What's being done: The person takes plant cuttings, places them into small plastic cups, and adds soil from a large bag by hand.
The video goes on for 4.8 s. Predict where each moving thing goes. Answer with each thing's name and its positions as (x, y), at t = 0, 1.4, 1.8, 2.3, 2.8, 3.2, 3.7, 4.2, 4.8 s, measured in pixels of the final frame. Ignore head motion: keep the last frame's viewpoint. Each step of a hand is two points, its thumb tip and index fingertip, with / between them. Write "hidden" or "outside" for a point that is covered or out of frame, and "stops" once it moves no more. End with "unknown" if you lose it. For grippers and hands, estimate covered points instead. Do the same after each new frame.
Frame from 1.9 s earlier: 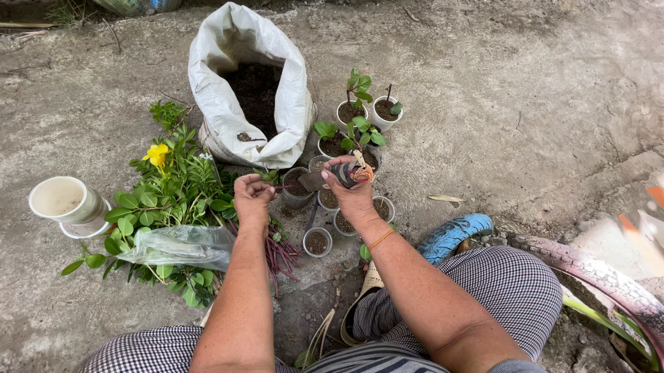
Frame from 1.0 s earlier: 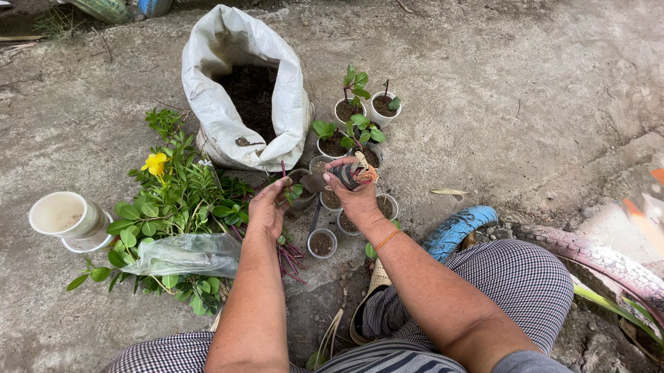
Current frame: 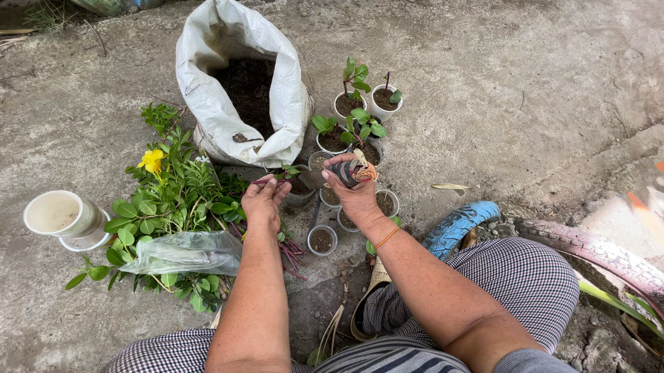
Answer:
trowel with wrapped handle: (334, 174) (333, 171) (320, 175) (321, 164) (323, 150) (329, 143) (333, 147) (337, 146) (337, 150)
small purple-stemmed plant cutting: (286, 173) (272, 170) (272, 170) (284, 176) (284, 174) (285, 169) (277, 175) (288, 171) (285, 186)
left hand: (273, 179)/(272, 176) (262, 187)/(266, 187) (268, 182)/(270, 183) (279, 185)/(278, 181) (291, 184)/(288, 181) (294, 186)/(291, 182) (290, 189)/(286, 185) (273, 178)/(272, 174) (273, 186)/(270, 182)
right hand: (323, 174)/(330, 164) (320, 169)/(325, 159) (302, 179)/(307, 165) (309, 171)/(314, 157) (310, 154)/(317, 142) (316, 149)/(324, 138) (320, 148)/(327, 137) (327, 149)/(335, 138) (324, 151)/(332, 140)

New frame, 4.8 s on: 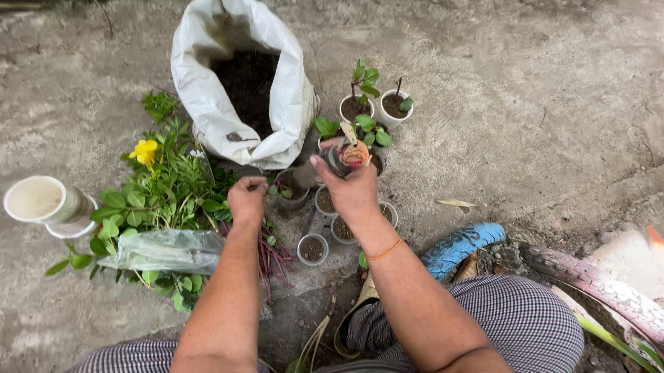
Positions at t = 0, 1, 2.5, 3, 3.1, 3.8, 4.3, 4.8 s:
trowel with wrapped handle: (330, 163) (327, 166) (327, 155) (327, 154) (327, 155) (313, 165) (321, 160) (327, 151)
small purple-stemmed plant cutting: (278, 189) (275, 177) (286, 176) (288, 173) (291, 175) (290, 179) stops
left hand: (266, 187)/(264, 182) (266, 180)/(269, 176) (293, 187)/(285, 171) (285, 171)/(281, 170) stops
right hand: (316, 162)/(326, 151) (316, 160)/(326, 148) (312, 153)/(321, 142) (310, 155)/(319, 144) (312, 153)/(320, 142) (297, 164)/(304, 152) (310, 159)/(317, 150) (309, 157)/(317, 146)

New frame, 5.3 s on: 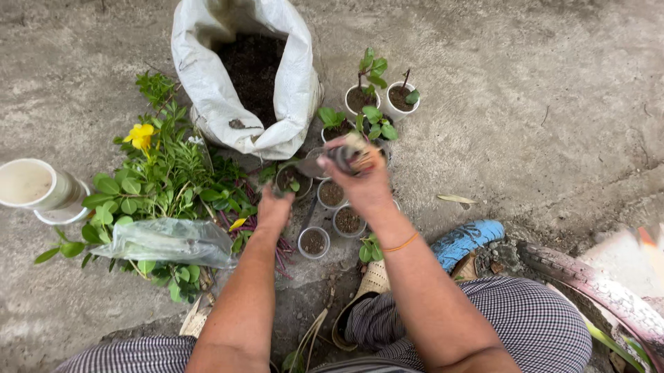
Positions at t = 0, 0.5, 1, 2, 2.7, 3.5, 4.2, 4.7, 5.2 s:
trowel with wrapped handle: (334, 160) (341, 173) (335, 182) (306, 188) (450, 141) (492, 144) (511, 127) (417, 180) (334, 174)
small purple-stemmed plant cutting: (290, 183) (290, 183) (290, 183) hidden hidden (407, 150) (405, 144) stops
clear plastic cup of soil: (293, 181) (289, 179) (291, 178) (286, 179) (341, 170) (407, 152) (403, 148) stops
clear plastic cup of soil: (331, 193) (331, 193) (331, 193) (331, 193) (331, 193) (331, 193) (331, 193) (318, 200) (277, 191)
left hand: (289, 195)/(266, 182) (275, 178)/(272, 174) (276, 177)/(273, 173) (276, 183)/(279, 184) (323, 157)/(321, 173) (400, 165)/(385, 161) (386, 168)/(385, 167) (308, 204)/(303, 203) (265, 201)/(272, 199)
right hand: (318, 160)/(326, 146) (324, 190)/(327, 169) (314, 199)/(316, 176) (292, 201)/(295, 183) (422, 157)/(435, 120) (479, 158)/(479, 140) (491, 136)/(499, 119) (401, 195)/(406, 172) (320, 191)/(325, 170)

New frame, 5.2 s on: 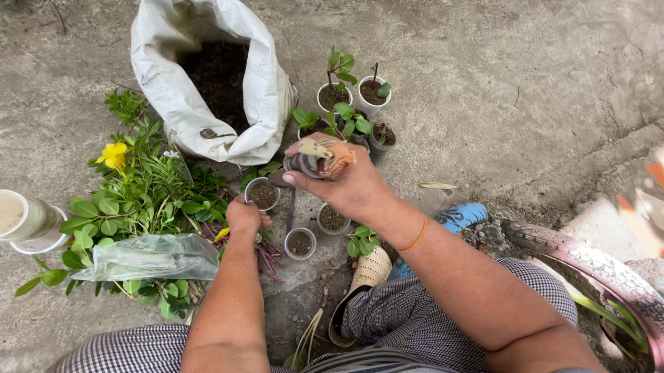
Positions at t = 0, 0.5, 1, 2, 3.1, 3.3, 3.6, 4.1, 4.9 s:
trowel with wrapped handle: (304, 165) (288, 169) (276, 187) (280, 177) (286, 161) (280, 174) (279, 172) (296, 156) (278, 160)
left hand: (252, 204)/(258, 202) (249, 206)/(247, 198) (254, 209)/(252, 194) (253, 198)/(255, 190) (255, 201)/(255, 192) (258, 202)/(257, 193) (252, 201)/(251, 187) stops
right hand: (291, 183)/(295, 163) (274, 169)/(283, 157) (257, 203)/(259, 184) (266, 179)/(276, 158) (272, 172)/(279, 156) (260, 184)/(267, 168) (265, 194)/(267, 176) (282, 159)/(291, 146) (264, 172)/(272, 157)

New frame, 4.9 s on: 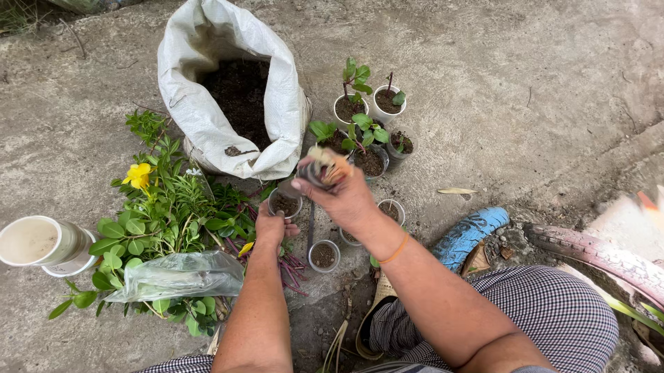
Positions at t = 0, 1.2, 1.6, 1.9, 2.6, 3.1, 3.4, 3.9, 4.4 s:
trowel with wrapped handle: (310, 174) (308, 173) (317, 173) (300, 193) (313, 183) (313, 178) (318, 181) (305, 195) (297, 193)
right hand: (298, 187)/(304, 171) (294, 189)/(301, 172) (302, 177)/(310, 162) (288, 206)/(293, 187) (299, 185)/(306, 170) (299, 192)/(302, 171) (302, 180)/(309, 168) (288, 196)/(292, 182) (285, 207)/(286, 192)

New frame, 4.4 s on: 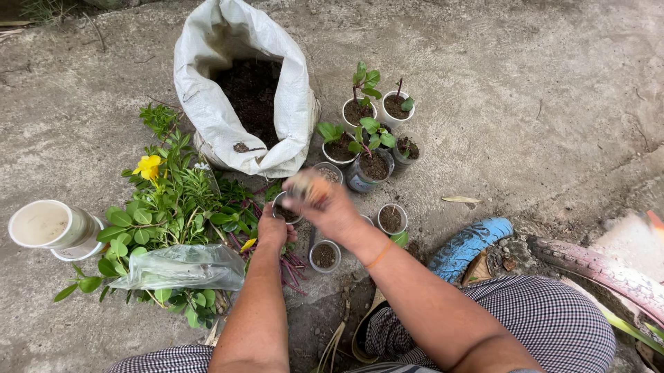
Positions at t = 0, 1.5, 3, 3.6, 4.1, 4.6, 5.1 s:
trowel with wrapped handle: (301, 191) (318, 177) (319, 171) (308, 192) (317, 189) (324, 186) (327, 186)
right hand: (288, 204)/(290, 189) (303, 182)/(310, 170) (304, 182)/(310, 168) (295, 211)/(292, 193) (295, 191)/(303, 181) (299, 185)/(311, 179) (303, 183)/(316, 176)

